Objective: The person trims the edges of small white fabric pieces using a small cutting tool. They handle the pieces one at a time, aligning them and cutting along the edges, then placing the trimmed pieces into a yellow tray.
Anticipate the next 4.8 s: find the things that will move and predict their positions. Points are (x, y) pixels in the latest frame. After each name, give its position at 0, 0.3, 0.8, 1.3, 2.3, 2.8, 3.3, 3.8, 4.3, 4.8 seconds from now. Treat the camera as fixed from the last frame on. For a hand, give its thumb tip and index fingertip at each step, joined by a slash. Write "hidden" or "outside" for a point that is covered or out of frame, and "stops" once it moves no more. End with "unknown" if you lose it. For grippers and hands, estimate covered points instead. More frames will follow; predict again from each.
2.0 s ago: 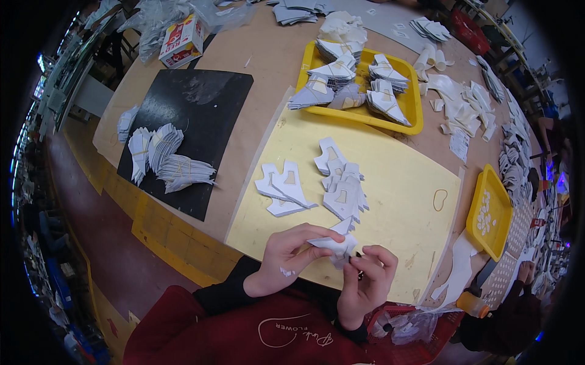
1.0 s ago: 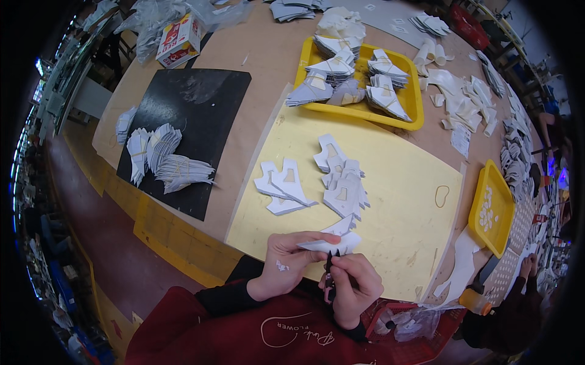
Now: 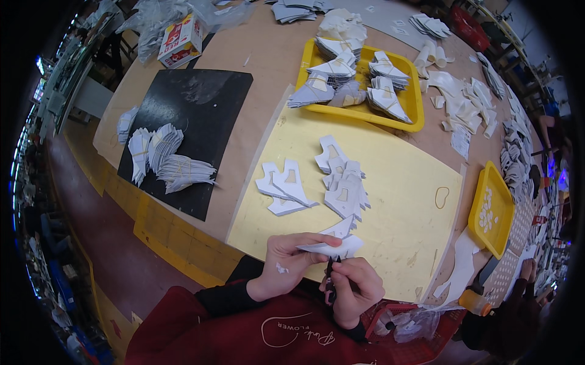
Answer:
small black thread snips: (330, 278) (332, 276) (376, 269) (380, 249) (384, 242) (381, 261) (357, 250) (351, 260) (344, 252) (348, 266)
white fabric piece: (334, 246) (333, 245) (310, 222) hidden hidden hidden hidden hidden hidden hidden
white fabric piece: (339, 229) (339, 229) (339, 229) (339, 229) (339, 229) (336, 239) (344, 269) (318, 247) (319, 251) (323, 239)
small stack of white fabric pieces: (285, 186) (285, 186) (285, 186) (291, 197) (302, 202) (283, 194) stops
left hand: (322, 258)/(328, 246) (322, 259)/(327, 246) (297, 219)/(305, 210) (286, 215)/(307, 179) (302, 216)/(304, 185) (335, 247)/(332, 227) (337, 274)/(339, 263) (325, 252)/(329, 245) (329, 256)/(316, 256) (323, 246)/(309, 246)
right hand: (332, 269)/(332, 264) (333, 266)/(334, 259) (388, 259)/(403, 241) (387, 241)/(393, 225) (376, 244)/(389, 226) (365, 258)/(382, 239) (347, 252)/(339, 254) (347, 263)/(349, 243) (339, 261)/(339, 249) (346, 266)/(345, 253)

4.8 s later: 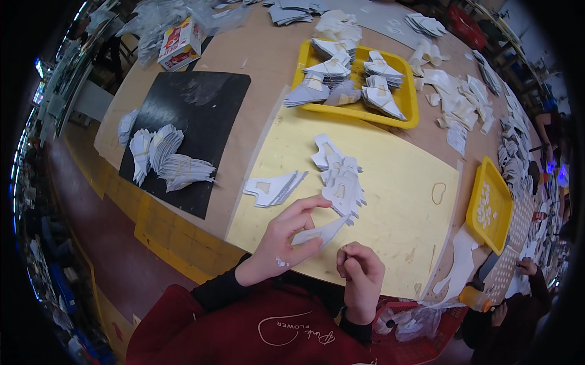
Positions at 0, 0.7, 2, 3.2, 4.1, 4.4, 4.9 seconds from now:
white fabric piece: (321, 234) hidden (278, 204) stops
white fabric piece: (342, 192) (342, 192) (319, 250) (323, 244) (325, 254) (321, 249) (321, 248)
left hand: (321, 242)/(308, 242) (290, 198)/(287, 166) (330, 259)/(323, 252) (333, 251)/(329, 244) (334, 262)/(329, 258) (333, 256)/(329, 252) (332, 257)/(329, 250)

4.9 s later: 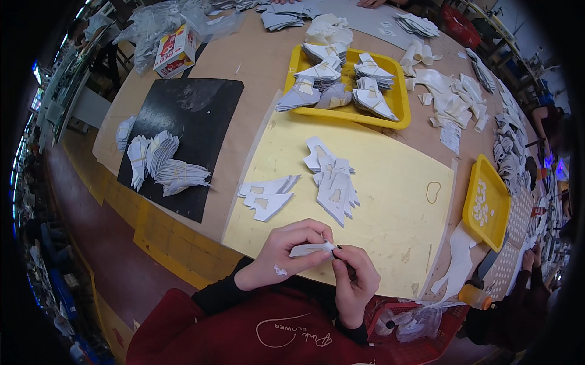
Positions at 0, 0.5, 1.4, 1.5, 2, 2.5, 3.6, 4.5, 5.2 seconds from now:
small black thread snips: (344, 257) (344, 259) (342, 254) (342, 253) (335, 264) (320, 264) (343, 260) (339, 262) (338, 254)
white fabric piece: (314, 249) (315, 249) (315, 251) (316, 250) (315, 239) (278, 209) (271, 212) stops
white fabric piece: (336, 196) (336, 196) (336, 196) (336, 196) (336, 196) (336, 196) (325, 252) (314, 247) (316, 249)
left hand: (325, 258)/(322, 251) (326, 258)/(322, 251) (326, 257)/(324, 249) (326, 254)/(326, 247) (325, 247)/(325, 238) (274, 203)/(275, 182) (331, 264)/(335, 254) (323, 252)/(313, 253) (324, 253)/(312, 255)
right hand: (333, 259)/(336, 250) (334, 260)/(335, 251) (335, 260)/(336, 249) (336, 259)/(337, 248) (331, 270)/(329, 258) (322, 271)/(314, 253) (338, 266)/(337, 242) (329, 261)/(333, 244) (332, 261)/(333, 248)

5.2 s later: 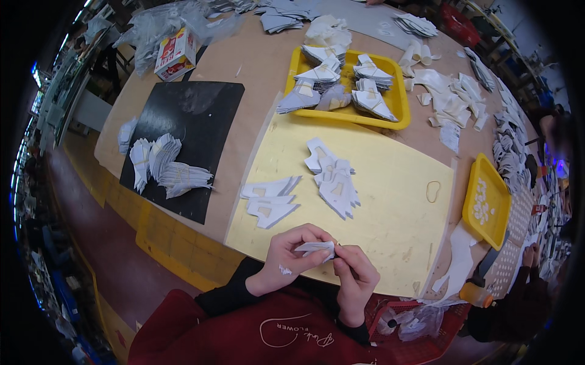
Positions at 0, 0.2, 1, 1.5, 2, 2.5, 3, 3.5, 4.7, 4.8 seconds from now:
small black thread snips: (339, 254) (344, 253) (337, 252) (335, 251) (295, 246) (352, 247) (354, 260) (346, 254) (341, 253) (338, 249)
white fabric piece: (317, 249) (321, 247) (315, 241) (313, 225) (299, 211) (288, 203) (275, 195) stops
white fabric piece: (338, 190) (338, 190) (338, 190) (338, 190) (338, 190) (338, 190) (336, 195) (320, 227) (313, 240) (311, 238)
left hand: (325, 253)/(314, 255) (329, 252)/(318, 254) (324, 248)/(322, 246) (317, 237)/(325, 216) (301, 219)/(301, 195) (308, 205)/(307, 178) (332, 204)/(330, 185) (320, 242)/(328, 226) (322, 252)/(326, 236) (321, 249)/(325, 233)
right hand: (333, 261)/(334, 247) (336, 260)/(337, 246) (335, 258)/(335, 240) (340, 244)/(330, 229) (296, 257)/(290, 244) (342, 248)/(346, 228) (346, 260)/(350, 242) (332, 250)/(338, 226) (333, 256)/(333, 244) (332, 253)/(332, 240)

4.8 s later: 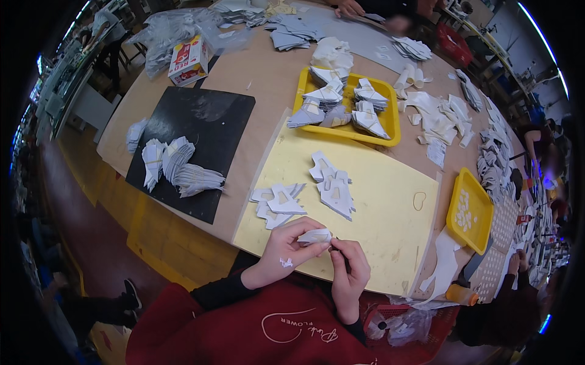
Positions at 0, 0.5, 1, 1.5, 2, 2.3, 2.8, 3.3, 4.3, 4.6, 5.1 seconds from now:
small black thread snips: (337, 247) (341, 250) (321, 253) (346, 258) (349, 251) (350, 251) (349, 254) (349, 255) (333, 276) (311, 281) (335, 279)
white fabric piece: (315, 236) (317, 218) (290, 204) (288, 202) stops
white fabric piece: (336, 193) (336, 193) (336, 193) (338, 200) (334, 226) (333, 222) (335, 230) (335, 234) (315, 253) (308, 247) (308, 251)
left hand: (323, 247)/(326, 233) (318, 228)/(321, 211) (284, 203)/(280, 191) (328, 211)/(325, 195) (334, 234)/(342, 223) (331, 237)/(338, 226) (333, 243)/(336, 233) (334, 247)/(337, 235) (314, 258)/(313, 254) (311, 252)/(309, 245) (310, 260)/(313, 244)
right hand: (332, 252)/(332, 240) (338, 247)/(334, 234) (322, 257)/(319, 238) (339, 258)/(344, 238) (338, 251)/(343, 231) (340, 251)/(345, 235) (341, 251)/(344, 241) (342, 254)/(345, 243) (339, 273)/(332, 260) (306, 287)/(304, 277) (325, 280)/(329, 270)

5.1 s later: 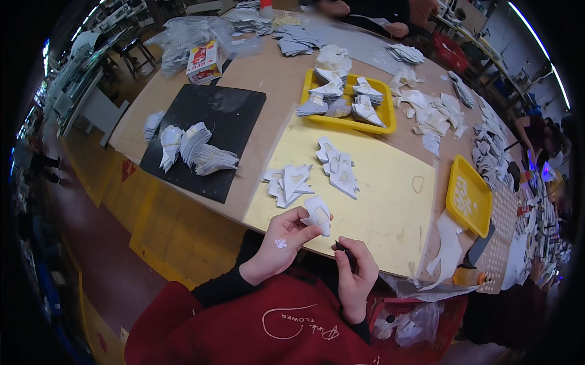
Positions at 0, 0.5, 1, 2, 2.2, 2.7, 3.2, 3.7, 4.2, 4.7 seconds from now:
small black thread snips: (343, 250) (341, 246) (339, 245) (334, 256) (337, 254) (331, 253) (333, 248) (389, 250) (381, 252) (382, 240)
white fabric piece: (317, 214) (327, 223) (324, 223) (322, 231) (318, 234) (317, 229) (321, 225) (287, 180) stops
white fabric piece: (344, 177) (344, 177) (344, 177) (344, 177) (344, 177) (344, 177) (344, 177) (344, 177) (344, 181) (358, 219)
left hand: (319, 230)/(321, 215) (323, 240)/(324, 229) (322, 238)/(324, 225) (318, 246)/(320, 235) (313, 248)/(316, 234) (314, 243)/(317, 228) (317, 241)/(319, 229) (281, 189)/(276, 172) (339, 197)/(340, 170) (350, 226)/(352, 217)
right hand: (333, 252)/(337, 240) (333, 249)/(337, 240) (331, 247)/(334, 239) (326, 258)/(331, 250) (326, 257)/(331, 249) (323, 255)/(328, 246) (330, 251)/(331, 240) (381, 245)/(395, 234) (380, 244)/(383, 240) (370, 230)/(372, 225)

